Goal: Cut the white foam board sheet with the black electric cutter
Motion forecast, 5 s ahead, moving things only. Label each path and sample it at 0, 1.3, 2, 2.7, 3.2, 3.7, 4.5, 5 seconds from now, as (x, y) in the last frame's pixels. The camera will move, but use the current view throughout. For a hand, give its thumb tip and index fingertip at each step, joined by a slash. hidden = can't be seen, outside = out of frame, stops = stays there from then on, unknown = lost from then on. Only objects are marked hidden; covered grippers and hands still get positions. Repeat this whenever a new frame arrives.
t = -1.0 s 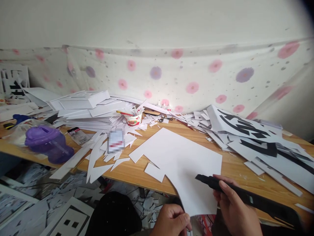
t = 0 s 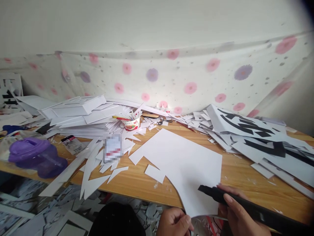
large white foam board sheet: (185, 165) (181, 158) stops
black electric cutter: (250, 208) (262, 211) (224, 195) (222, 193) (221, 199) (224, 204) (234, 221) outside
left hand: (192, 213)/(191, 231) (186, 203)/(193, 200) (182, 196)/(187, 187) stops
right hand: (224, 193)/(219, 188) (224, 188)/(222, 183) (197, 183)/(195, 177) (196, 183)/(193, 178) (196, 186)/(193, 180) (199, 191)/(195, 184) (204, 199)/(202, 193) (209, 207)/(207, 201)

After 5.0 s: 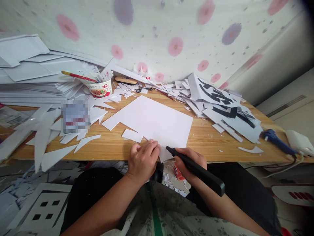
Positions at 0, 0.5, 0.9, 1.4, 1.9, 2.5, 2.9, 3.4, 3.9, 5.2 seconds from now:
large white foam board sheet: (155, 122) (155, 122) (156, 123) (157, 124) (157, 124) (158, 125) (160, 124) (168, 128) (161, 134) (171, 136)
black electric cutter: (196, 170) (198, 180) (200, 189) (201, 195) (194, 198) (216, 199) (220, 186) hidden hidden hidden
left hand: (154, 152)/(160, 146) (154, 151)/(160, 145) (154, 151)/(161, 146) (155, 151)/(161, 147) (154, 152)/(161, 147) (161, 161)/(162, 150) (164, 163)/(168, 149) (169, 165)/(173, 159) (130, 169)/(139, 169) (144, 163)/(152, 148)
right hand: (177, 156)/(175, 152) (178, 163)/(177, 158) (179, 169)/(178, 163) (180, 173)/(180, 166) (180, 177)/(181, 170) (199, 187)/(200, 178) (207, 177)/(205, 171) unknown

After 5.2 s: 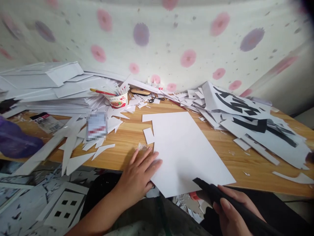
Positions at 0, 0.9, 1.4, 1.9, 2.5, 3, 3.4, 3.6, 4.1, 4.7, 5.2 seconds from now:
large white foam board sheet: (184, 151) (179, 145) (179, 144) (182, 145) stops
black electric cutter: hidden (200, 157) (198, 161) (197, 169) (199, 168) (198, 166) (196, 168) (200, 170) (198, 166) (197, 167) (198, 170)
left hand: (155, 178)/(163, 163) (155, 167)/(162, 161) (155, 166)/(163, 160) (154, 165)/(163, 159) (155, 166)/(163, 160) (154, 166)/(163, 159) (155, 167)/(163, 160) (156, 168)/(164, 161) (153, 166)/(163, 160) (154, 167)/(163, 160) (156, 166)/(163, 160)

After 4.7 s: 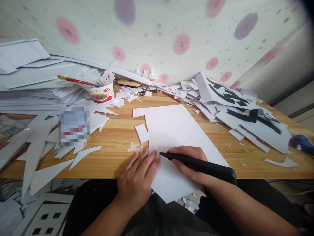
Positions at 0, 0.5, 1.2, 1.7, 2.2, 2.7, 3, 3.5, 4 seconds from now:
black electric cutter: (200, 165) (201, 168) (203, 171) (203, 170) (210, 175) (214, 179) (217, 181) (220, 183) (222, 185)
right hand: (174, 162)/(169, 155) (176, 163)/(170, 157) (178, 166)/(173, 161) (181, 166)/(174, 160) (184, 168)/(178, 163) (188, 170)/(182, 166) (190, 172)/(183, 167) (192, 174)/(185, 169) (195, 175)/(188, 171)

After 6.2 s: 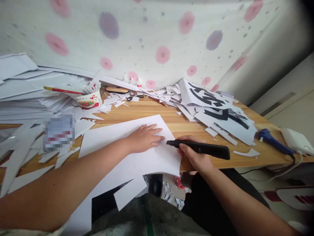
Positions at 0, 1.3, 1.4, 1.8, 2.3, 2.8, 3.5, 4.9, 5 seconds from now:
black electric cutter: (199, 148) (192, 154) (191, 155) (192, 158) (194, 161) (201, 165) (216, 174) (196, 157) (191, 156)
left hand: (157, 144)/(164, 139) (158, 141)/(165, 139) (158, 141)/(165, 139) (158, 141)/(164, 138) (158, 141)/(164, 138) (159, 141)/(164, 137) (157, 141)/(164, 138) outside (179, 226)/(176, 214)
right hand: (180, 144)/(178, 141) (173, 151)/(170, 147) (173, 150)/(170, 147) (173, 153)/(171, 150) (177, 155)/(173, 152) (182, 159)/(176, 155) (193, 166)/(187, 161) (185, 149)/(180, 137) (182, 148)/(177, 136)

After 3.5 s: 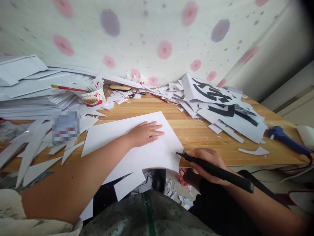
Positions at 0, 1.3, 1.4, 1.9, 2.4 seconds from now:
large white foam board sheet: (131, 149) (129, 148) (129, 148) (127, 152) (154, 161)
black electric cutter: (215, 170) (196, 153) (191, 152) (195, 159) (200, 153)
left hand: (158, 137)/(164, 134) outside (175, 220)/(174, 208) (161, 169)/(169, 175) (171, 216)/(171, 193)
right hand: (192, 162)/(186, 157) (184, 145)/(180, 133) (182, 144)/(178, 133) (183, 151)/(178, 139) (189, 142)/(188, 134)

